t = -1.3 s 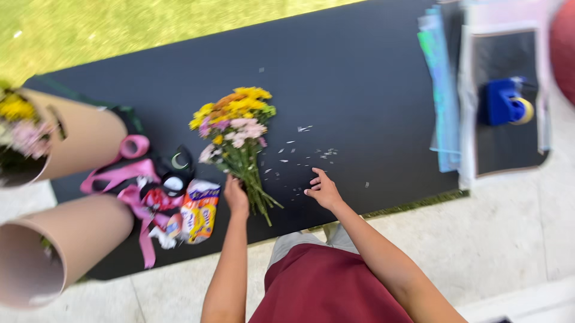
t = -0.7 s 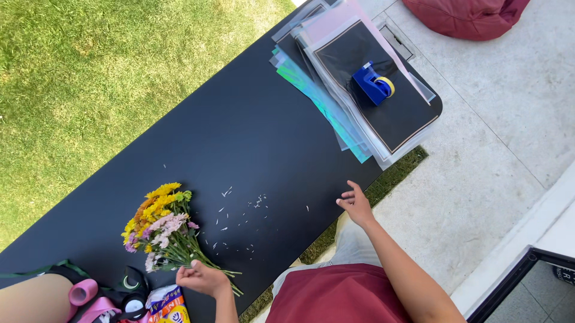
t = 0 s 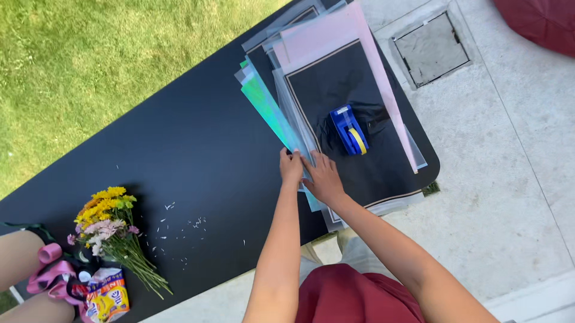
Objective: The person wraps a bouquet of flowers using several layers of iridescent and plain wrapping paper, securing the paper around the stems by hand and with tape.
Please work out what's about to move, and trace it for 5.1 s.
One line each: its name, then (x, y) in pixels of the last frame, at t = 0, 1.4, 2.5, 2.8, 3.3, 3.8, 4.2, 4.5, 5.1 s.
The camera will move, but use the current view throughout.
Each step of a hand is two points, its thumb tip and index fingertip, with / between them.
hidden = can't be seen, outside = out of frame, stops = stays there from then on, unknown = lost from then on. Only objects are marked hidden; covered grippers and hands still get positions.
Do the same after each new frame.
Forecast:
long iridescent wrapping sheet: (269, 111) (265, 136) (265, 132) (246, 140) (231, 180) (233, 178) (215, 186) (214, 188) (211, 192)
left hand: (297, 151)/(286, 149) (282, 156)/(281, 164) (293, 158)/(288, 169) (262, 170)/(261, 179) (211, 214)/(211, 217) (226, 210)/(226, 209) (217, 208)/(217, 207) (209, 208)/(210, 208) (205, 212)/(206, 214)
right hand: (303, 178)/(302, 156) (334, 162)/(330, 159) (336, 142)/(338, 104) (342, 138)/(346, 101) (335, 137)/(348, 100) (295, 182)/(294, 174) (260, 209)/(269, 209) (268, 210)/(270, 211) (272, 205)/(274, 202)

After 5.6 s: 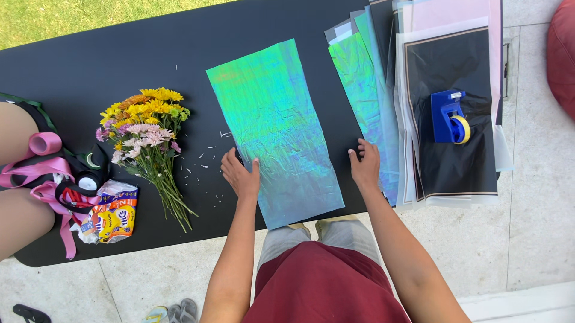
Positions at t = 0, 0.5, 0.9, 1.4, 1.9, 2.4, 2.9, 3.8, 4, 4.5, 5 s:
large creased iridescent sheet with gray back: (358, 90) (361, 82) (367, 101) (379, 101) (399, 96) (415, 94) (426, 88) (447, 96) (470, 82) (478, 86) (475, 87)
stack of black, pink and translucent wrapping sheets: (446, 99) (446, 99) (440, 96) (448, 94) (462, 83) (461, 86) (466, 84) (460, 78) (476, 82) (481, 90) (481, 91)
pearly white wrapping sheet: hidden hidden (342, 72) (342, 72) (342, 72) (342, 72) (367, 94) (419, 84) (432, 81) (447, 74) (436, 87)
plain pale lavender wrapping sheet: hidden hidden hidden hidden (384, 182) (384, 182) (384, 182) (374, 98) (374, 98) (425, 80) (395, 106)
left hand: (253, 160)/(234, 150) (276, 168)/(262, 147) (267, 169)/(252, 148) (357, 125)/(344, 112) (383, 130)/(380, 131) (376, 124)/(363, 122) (372, 133)/(371, 133) (370, 130)/(354, 128) (383, 132)/(353, 131) (443, 127)/(439, 128) (378, 128)/(375, 130)
right hand: (352, 151)/(360, 141) (372, 129)/(373, 129) (387, 135)/(389, 135) (412, 128)/(414, 128) (448, 126)/(449, 127) (428, 134)/(427, 133) (437, 132)/(436, 132) (444, 132)/(446, 132) (447, 130)/(449, 133) (446, 131)/(449, 135) (453, 129)/(454, 133)

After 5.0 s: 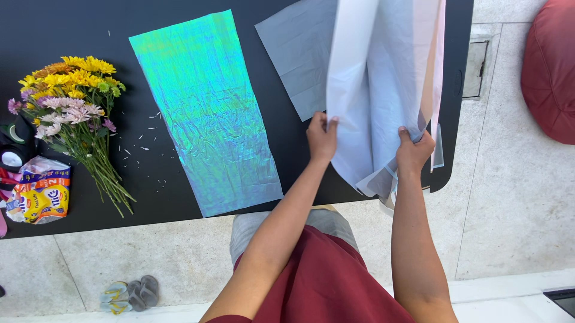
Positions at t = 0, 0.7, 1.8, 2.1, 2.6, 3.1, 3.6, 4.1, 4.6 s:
large creased iridescent sheet with gray back: (429, 85) (301, 77) (321, 102) (322, 108) (251, 118) (240, 128) (236, 129) (238, 127) (220, 125)
small folded iridescent sheet: hidden hidden hidden (340, 41) (340, 41) (340, 41) outside (355, 32) (346, 124)
stack of black, pink and translucent wrapping sheets: (435, 90) (388, 93) (400, 86) (409, 88) (417, 87) (400, 89) stops
pearly white wrapping sheet: (395, 81) hidden (317, 53) stops
left hand: (333, 120)/(330, 122) (325, 121)/(316, 125) (332, 118)/(329, 126) (310, 114)/(306, 122) (183, 131)/(181, 136) (184, 151)/(179, 161) (190, 159)/(185, 169) (191, 162)/(188, 168) (141, 164)/(143, 154)
right hand: (404, 128)/(404, 132) (326, 153)/(346, 126) (368, 138)/(414, 108) (381, 133)/(404, 117) (382, 132)/(410, 119) (274, 58)/(287, 30) (229, 10)/outside (369, 81)/(360, 77) (351, 139)/(371, 126)

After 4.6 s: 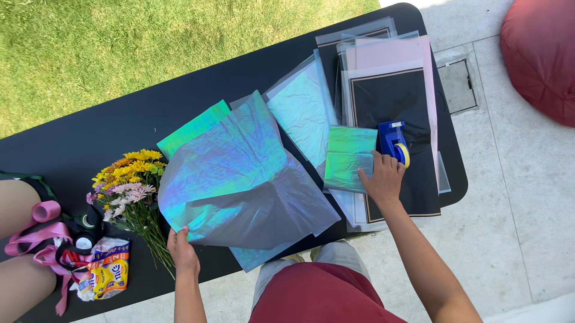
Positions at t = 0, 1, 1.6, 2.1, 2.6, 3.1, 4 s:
long iridescent wrapping sheet: (193, 130) (193, 130) (220, 186) (233, 186) (173, 201) (320, 192) (391, 163)
large creased iridescent sheet with gray back: (244, 182) (282, 144) (282, 144) (296, 164) (279, 168) (298, 142) (298, 142)
small folded iridescent sheet: (350, 158) (365, 158) (373, 159) stops
blue tape dispenser: (394, 144) (415, 168) (396, 160) (400, 161) (400, 161) (400, 161) (478, 173)
left hand: (185, 227)/(186, 219) (381, 185)/(380, 171) (231, 217)/(202, 226) (233, 215)/(227, 215) (199, 202)/(184, 192) (334, 217)/(344, 193) (360, 156)/(354, 150)
right hand: (360, 169)/(373, 154) (406, 181)/(429, 172) (387, 163)/(426, 149) (351, 175)/(353, 180) (324, 189)/(328, 192) (348, 198)/(358, 185) (459, 191)/(477, 187)

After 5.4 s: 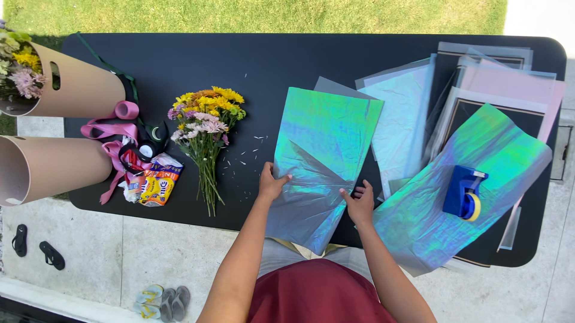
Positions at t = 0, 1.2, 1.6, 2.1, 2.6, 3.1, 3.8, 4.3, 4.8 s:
bouquet of yellow and pink flowers: (206, 135) (206, 135) (204, 131) (221, 127) (212, 126) (246, 125) (269, 133) (275, 129) (279, 123)
large creased iridescent sheet with gray back: (322, 166) (222, 183) (290, 166) (294, 156) (289, 159) (292, 157) (281, 160) (285, 159) (288, 155)
left hand: (290, 177)/(278, 171) (227, 170)/(231, 162) (200, 165)/(189, 161) (225, 161)/(213, 160) (216, 161)/(203, 157) (244, 167)/(239, 155) (264, 170)/(254, 159) (270, 168)/(265, 156) (275, 165)/(271, 155)
right hand: (341, 190)/(365, 181) (285, 189)/(293, 189) (339, 175)/(341, 173) (334, 169)/(335, 170) (323, 178)/(324, 176) (315, 184)/(317, 185) (303, 176)/(311, 179) (319, 161)/(317, 162) (311, 171)/(314, 178)

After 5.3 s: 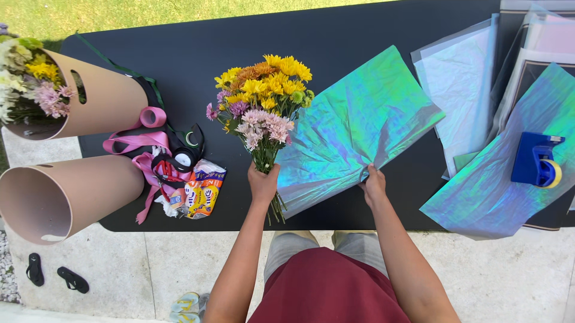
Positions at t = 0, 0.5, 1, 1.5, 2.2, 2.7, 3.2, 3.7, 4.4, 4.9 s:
bouquet of yellow and pink flowers: (263, 119) (226, 142) (222, 148) (216, 141) (314, 85) (323, 82) (311, 83) stops
large creased iridescent sheet with gray back: (352, 135) (348, 147) (317, 128) (311, 145) (321, 148) (310, 153) (302, 152) (281, 149) (275, 149) (278, 144)
left hand: (276, 164)/(256, 157) (244, 187)/(222, 183) (230, 193)/(211, 189) (229, 188)/(212, 181) (314, 134)/(301, 123) (324, 128)/(315, 122) (326, 123)/(302, 123) (326, 121)/(306, 123) (323, 144)/(304, 129) (313, 143)/(314, 140)
right hand: (371, 164)/(369, 166) (344, 169)/(379, 166) (281, 145)/(283, 142) (368, 179)/(376, 174) (364, 190)/(370, 187) (386, 184)/(383, 184) (356, 160)/(365, 147) (303, 156)/(326, 137) (323, 145)/(330, 129) (361, 97)/(349, 95)

